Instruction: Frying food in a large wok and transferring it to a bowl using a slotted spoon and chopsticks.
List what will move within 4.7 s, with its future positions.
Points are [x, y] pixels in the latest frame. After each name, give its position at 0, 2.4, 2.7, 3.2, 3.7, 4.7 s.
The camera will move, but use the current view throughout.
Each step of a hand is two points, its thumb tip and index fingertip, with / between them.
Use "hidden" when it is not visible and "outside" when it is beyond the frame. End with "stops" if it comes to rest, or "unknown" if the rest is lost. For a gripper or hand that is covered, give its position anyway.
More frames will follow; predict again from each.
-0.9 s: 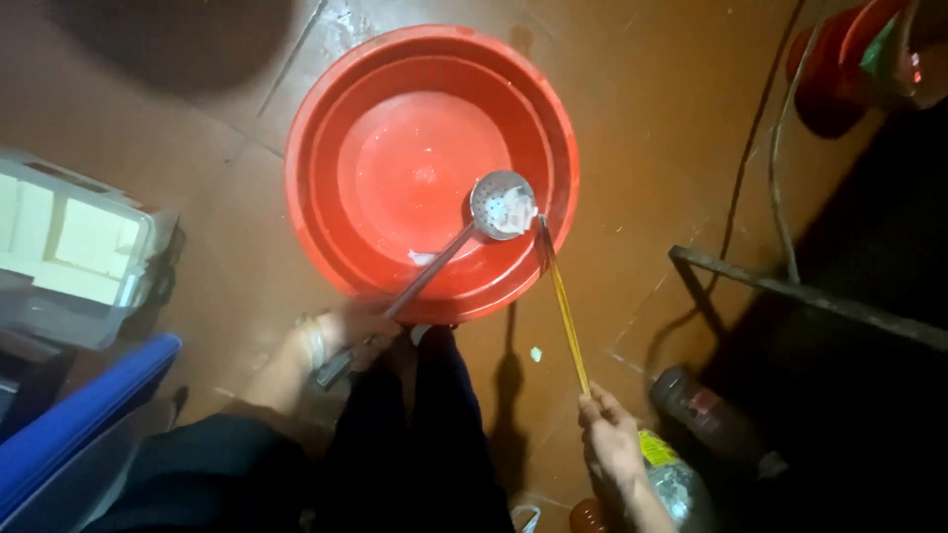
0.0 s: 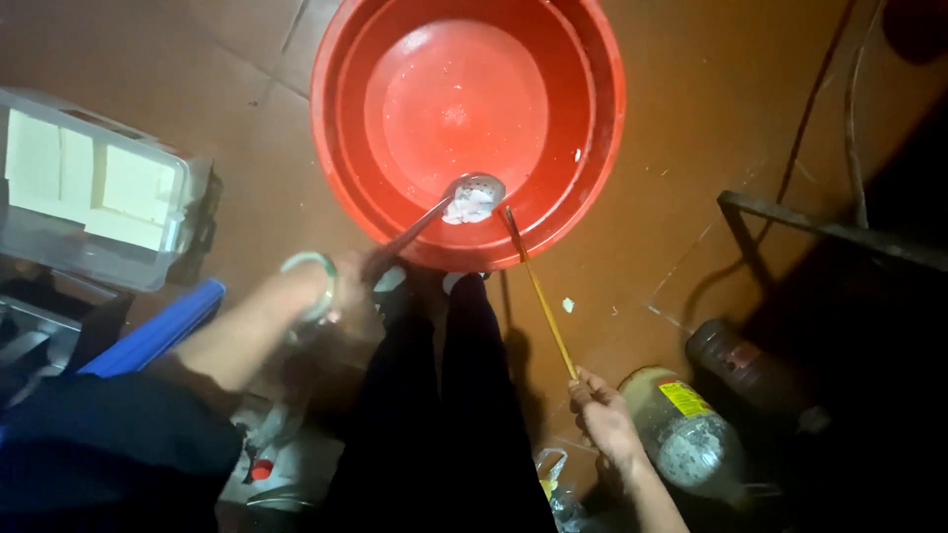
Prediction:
pair of long wooden chopsticks: [544, 302] outside outside outside outside outside
right hand: [573, 384]/[571, 368] outside outside outside outside outside

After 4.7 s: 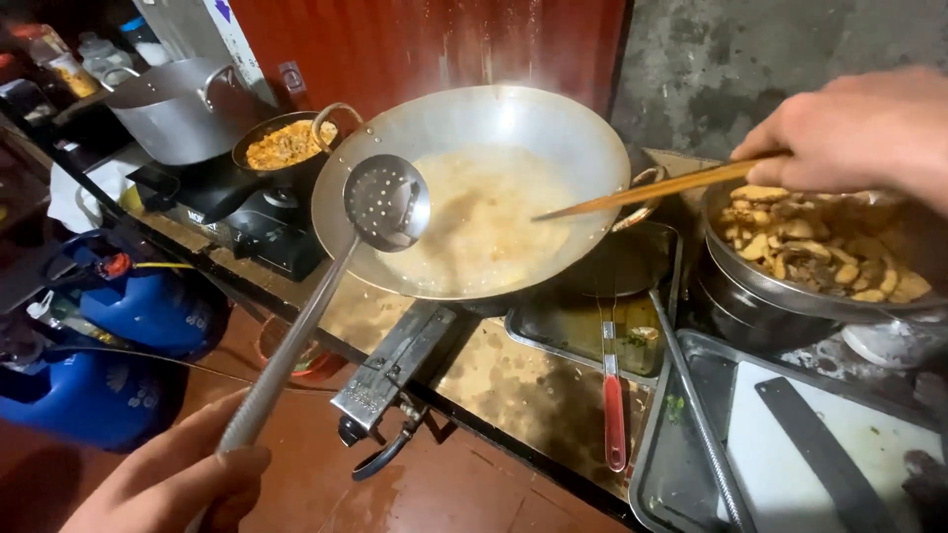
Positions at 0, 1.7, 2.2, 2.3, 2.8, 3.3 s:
metal slotted spoon: [315, 308] [444, 224] [373, 281] [380, 301] [398, 310] [385, 315]
pair of long wooden chopsticks: [667, 187] [625, 145] [603, 139] [587, 148] [590, 167] [606, 158]
left hand: [268, 445]/[289, 402] [440, 312]/[438, 284] [386, 368]/[371, 328] [396, 385]/[385, 348] [412, 409]/[401, 365] [418, 446]/[396, 389]
right hand: [746, 178]/[737, 161] [696, 142]/[684, 135] [687, 143]/[676, 130] [674, 150]/[659, 136] [666, 164]/[654, 149] [694, 169]/[681, 152]

